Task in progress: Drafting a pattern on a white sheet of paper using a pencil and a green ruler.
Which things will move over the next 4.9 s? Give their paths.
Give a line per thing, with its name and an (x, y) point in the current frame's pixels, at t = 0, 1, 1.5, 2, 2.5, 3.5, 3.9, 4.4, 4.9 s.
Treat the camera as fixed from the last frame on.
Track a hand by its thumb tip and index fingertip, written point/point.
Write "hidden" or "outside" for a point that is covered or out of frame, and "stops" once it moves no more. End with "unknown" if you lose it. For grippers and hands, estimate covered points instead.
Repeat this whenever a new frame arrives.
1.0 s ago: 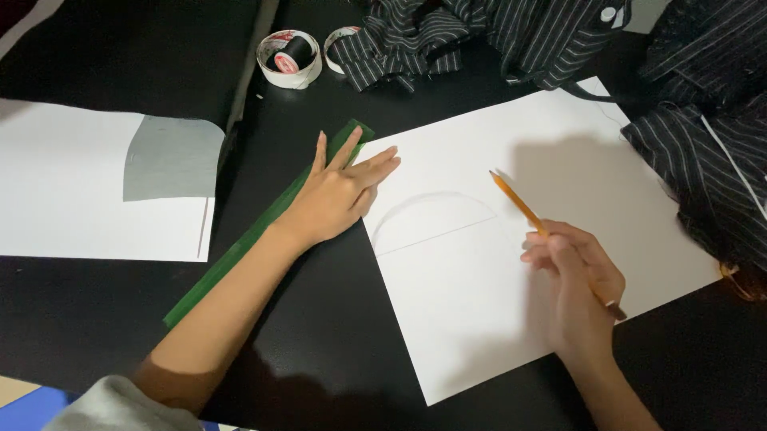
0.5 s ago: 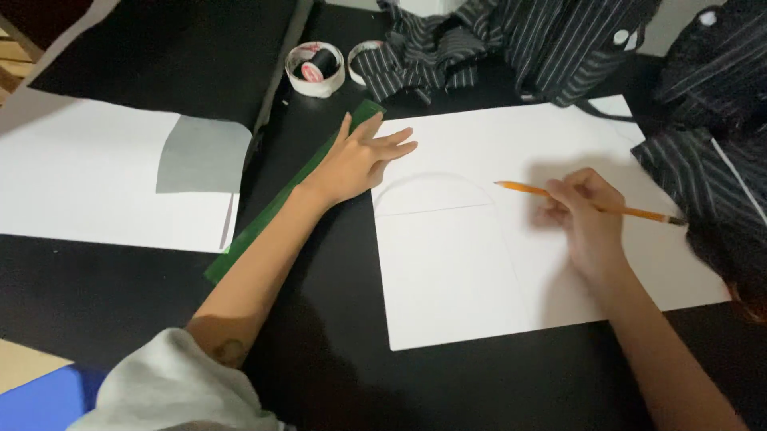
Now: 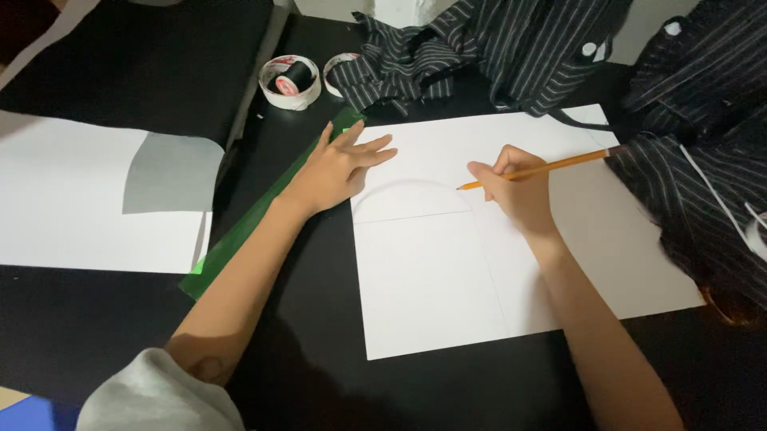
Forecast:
orange pencil: (537, 169) (549, 172) (552, 170) (552, 170) (544, 182) (430, 221) (428, 219) (430, 220) (437, 219)
right hand: (477, 169)/(493, 182) (493, 187)/(504, 194) (496, 190)/(508, 197) (498, 194)/(511, 200) (477, 168)/(491, 176) (393, 229)/(389, 220) (394, 225)/(390, 217) (394, 221)/(391, 214) (409, 213)/(406, 206)

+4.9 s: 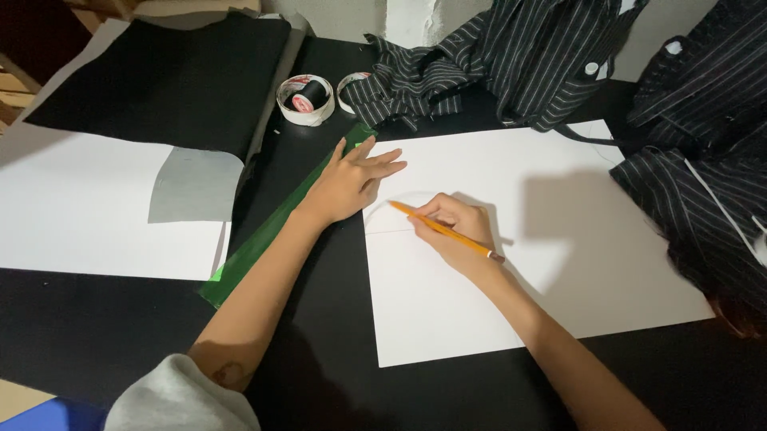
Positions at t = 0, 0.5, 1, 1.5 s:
orange pencil: (446, 231) (519, 199) (560, 175) (514, 182)
left hand: (367, 179)/(404, 167) (369, 176)/(398, 164) (364, 168)/(382, 160) (336, 157)/(328, 141)
right hand: (418, 225)/(415, 218) (505, 167)/(498, 168) (541, 162)/(553, 160) (551, 182)/(526, 163)

